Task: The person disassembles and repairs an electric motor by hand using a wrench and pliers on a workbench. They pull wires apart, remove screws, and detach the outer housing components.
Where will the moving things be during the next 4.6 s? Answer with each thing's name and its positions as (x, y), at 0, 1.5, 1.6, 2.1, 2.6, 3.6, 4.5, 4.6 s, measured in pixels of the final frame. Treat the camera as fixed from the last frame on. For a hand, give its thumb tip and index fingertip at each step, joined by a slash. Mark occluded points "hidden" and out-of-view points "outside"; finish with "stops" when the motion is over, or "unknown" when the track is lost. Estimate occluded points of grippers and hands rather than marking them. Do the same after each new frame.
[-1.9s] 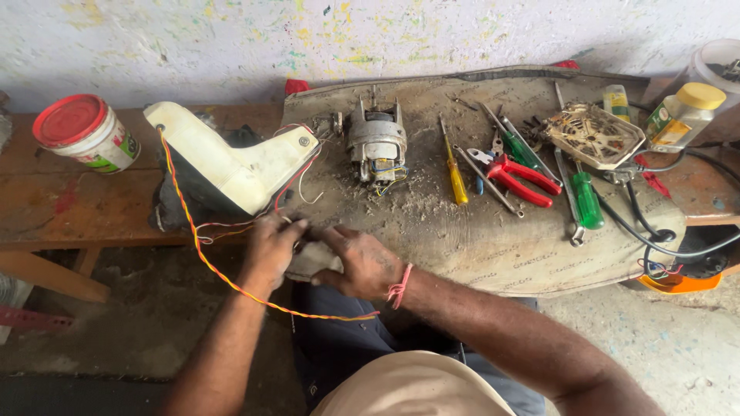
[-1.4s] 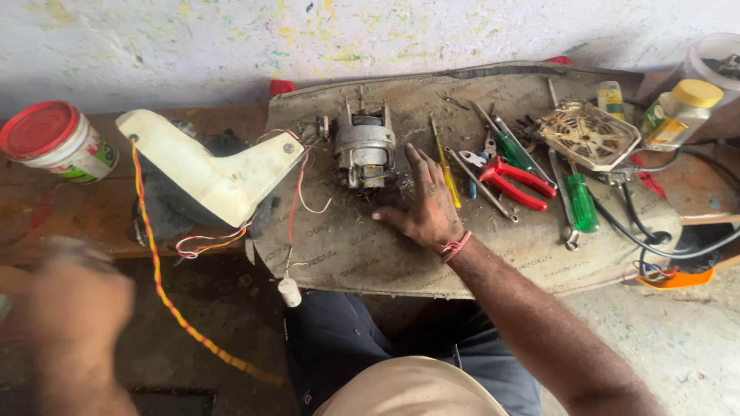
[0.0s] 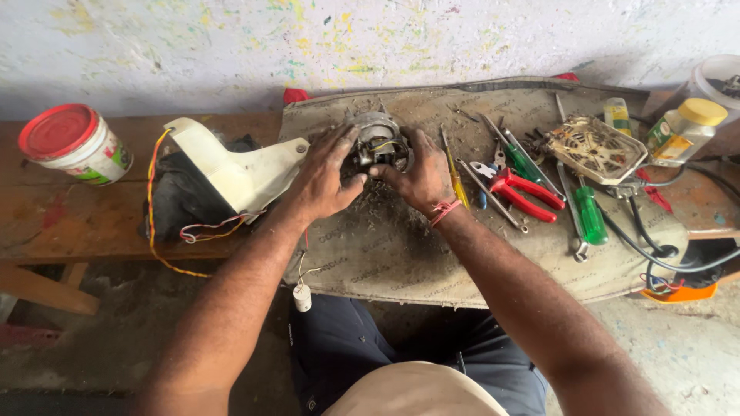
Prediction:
slim steel wrench: (493, 196) (493, 196) (493, 196) (498, 204) (493, 189) (478, 148) (476, 124) (479, 114)
left hand: (361, 179)/(352, 125) (366, 161)/(352, 123) (364, 159)/(350, 123) (364, 158)/(352, 123) (365, 159)/(352, 124) (377, 164)/(348, 121) stops
right hand: (373, 171)/(402, 127) (387, 192)/(392, 184) (408, 167)/(415, 167) (459, 168)/(462, 160) (421, 137)/(416, 136) (410, 148)/(410, 148) (408, 143)/(410, 143) (418, 139)/(414, 141)

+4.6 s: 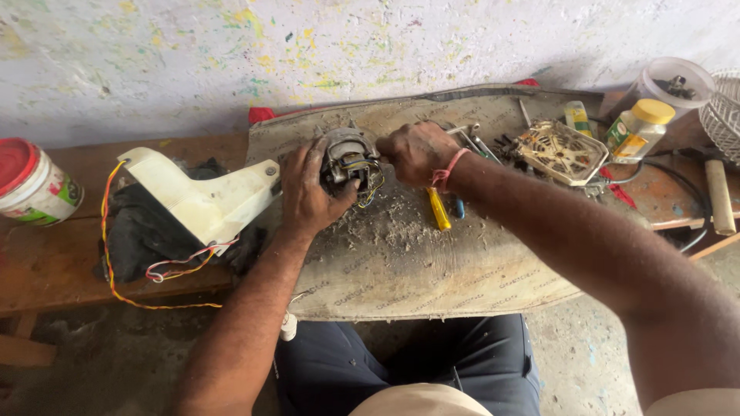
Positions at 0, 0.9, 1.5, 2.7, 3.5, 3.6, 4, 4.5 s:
slim steel wrench: (459, 129) hidden hidden hidden (469, 164) stops
right hand: (396, 153)/(392, 155) (395, 138)/(392, 142) (386, 166)/(385, 162) (427, 130)/(422, 140) (382, 166)/(369, 155) (385, 169)/(370, 158) (381, 164)/(373, 156) (381, 163)/(371, 152)

